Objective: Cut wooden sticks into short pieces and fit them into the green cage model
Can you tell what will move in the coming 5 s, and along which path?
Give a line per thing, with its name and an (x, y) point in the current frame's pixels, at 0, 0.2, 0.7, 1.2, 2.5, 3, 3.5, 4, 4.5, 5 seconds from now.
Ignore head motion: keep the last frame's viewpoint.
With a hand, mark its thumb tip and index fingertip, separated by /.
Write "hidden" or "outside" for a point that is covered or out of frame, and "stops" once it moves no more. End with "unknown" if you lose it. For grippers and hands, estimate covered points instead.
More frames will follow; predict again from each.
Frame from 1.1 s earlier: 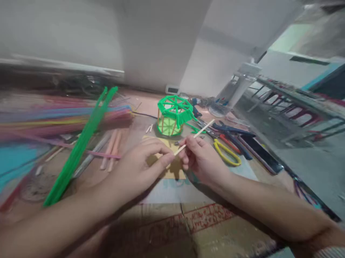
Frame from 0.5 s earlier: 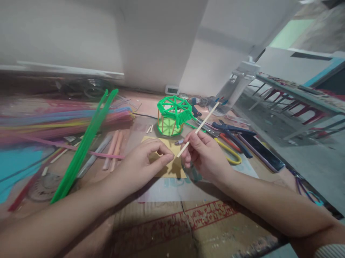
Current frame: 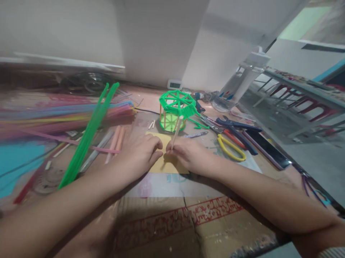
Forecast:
long wooden stick: (176, 134) (164, 149) (169, 149) (177, 139) (178, 140) (174, 136) (211, 122) (199, 134) (210, 127) (203, 144)
yellow sandpaper sheet: (165, 158) (161, 156) (162, 156) (166, 156) (164, 157) (165, 157) (167, 155) (176, 161) (176, 161) (172, 147)
left hand: (161, 152)/(159, 152) (162, 152)/(160, 151) (161, 152)/(160, 152) (161, 151)/(159, 152) (162, 151)/(160, 152) (160, 151)/(159, 152) (162, 152)/(158, 153) (177, 157)/(177, 157) (176, 152)/(171, 161) (179, 157)/(174, 165)
right hand: (171, 152)/(168, 156) (171, 156)/(168, 160) (170, 158)/(167, 163) (174, 148)/(175, 154) (171, 156)/(169, 160) (167, 156)/(167, 158) (180, 138)/(180, 145) (191, 138)/(188, 144) (198, 130)/(194, 137) (213, 150)/(206, 142)

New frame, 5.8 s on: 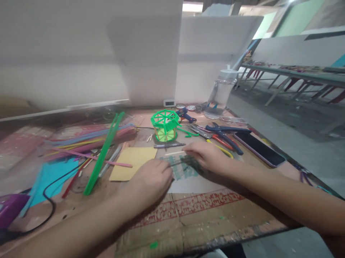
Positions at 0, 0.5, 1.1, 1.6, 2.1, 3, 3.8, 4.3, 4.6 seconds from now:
long wooden stick: (182, 151) (182, 157) (178, 157) (177, 158) (178, 158) (178, 158) (186, 153) stops
left hand: (170, 173)/(168, 176) (170, 183)/(175, 173) (173, 183)/(178, 172) (170, 181)/(179, 167) (170, 180)/(178, 166) (173, 182)/(179, 167) (177, 156)/(178, 164) (177, 156)/(176, 166) (174, 153)/(177, 164)

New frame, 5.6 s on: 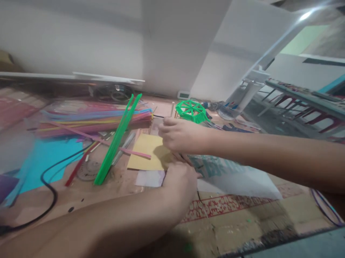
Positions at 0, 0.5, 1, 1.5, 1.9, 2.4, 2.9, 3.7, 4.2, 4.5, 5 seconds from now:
long wooden stick: (172, 111) (176, 102) (217, 131) (219, 138) (219, 140) (210, 140) (195, 147) (190, 152) (187, 152) (187, 152) (191, 149)
left hand: (195, 172)/(184, 161) (193, 171)/(181, 156) (196, 145)/(190, 153) (215, 135)/(214, 148) (215, 135)/(212, 150) (194, 154)/(188, 160) (192, 170)/(196, 160) (196, 172)/(198, 162) (191, 175)/(195, 164) (191, 175)/(196, 164) (195, 173)/(198, 162)
right hand: (164, 142)/(168, 145) (164, 138)/(171, 141) (220, 131)/(214, 137) (223, 139)/(213, 147) (224, 139)/(214, 148) (214, 142)/(209, 142) (201, 147)/(196, 147) (201, 152)/(192, 151) (200, 151)/(191, 152) stops

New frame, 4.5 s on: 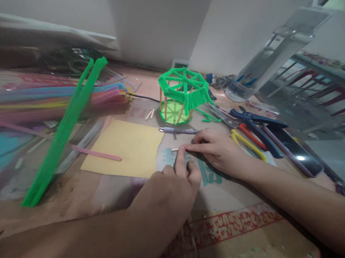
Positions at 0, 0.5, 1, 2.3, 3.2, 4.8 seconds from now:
long wooden stick: (177, 149) (183, 145) (183, 137) (179, 139) (194, 137) (190, 138)
purple pen: (179, 130) (179, 130) (179, 130) (179, 130) (179, 130) (237, 139)
left hand: (181, 180)/(188, 164) (184, 180)/(191, 163) (187, 166)/(192, 155) (181, 164)/(186, 153) (179, 163)/(184, 155) (171, 166)/(184, 154)
right hand: (196, 147)/(183, 148) (196, 145)/(186, 146) (193, 139)/(185, 137) (193, 141)/(185, 140) (203, 135)/(199, 139) (198, 132)/(204, 130)

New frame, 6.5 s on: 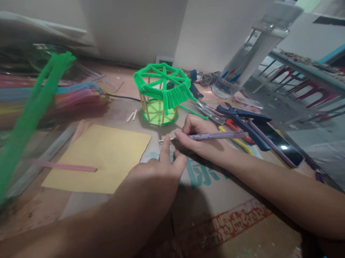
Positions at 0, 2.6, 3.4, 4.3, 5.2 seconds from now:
purple pen: (213, 136) (191, 133) (191, 133) hidden hidden
right hand: (174, 133)/(188, 137) (217, 113)/(207, 104) (227, 131)/(222, 118) unknown

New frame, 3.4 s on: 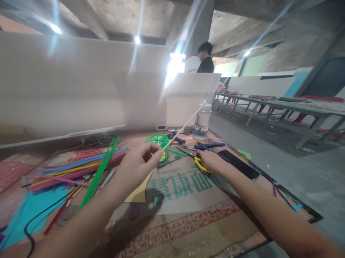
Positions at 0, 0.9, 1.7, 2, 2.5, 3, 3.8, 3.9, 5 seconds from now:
long wooden stick: (184, 127) (178, 135) (179, 139) (180, 139) (180, 139) (180, 140) (174, 139) (173, 140) (177, 147)
yellow and red handled scissors: (199, 161) (188, 174) (188, 175) (188, 174) (188, 175) (188, 175) (189, 176) (188, 177) (187, 182)
left hand: (162, 151)/(161, 158) (160, 160)/(159, 163) (161, 163)/(158, 166) (161, 163)/(158, 166) (161, 164)/(158, 165) (161, 164)/(158, 166) (164, 166)/(162, 159) (163, 169)/(165, 146) (161, 173)/(173, 157)
right hand: (200, 162)/(197, 154) (185, 184)/(176, 170) (184, 183)/(175, 171) (184, 185)/(175, 172) (185, 184)/(174, 171) (184, 184)/(174, 172) (183, 186)/(175, 175) (183, 189)/(176, 177) (183, 190)/(173, 183)

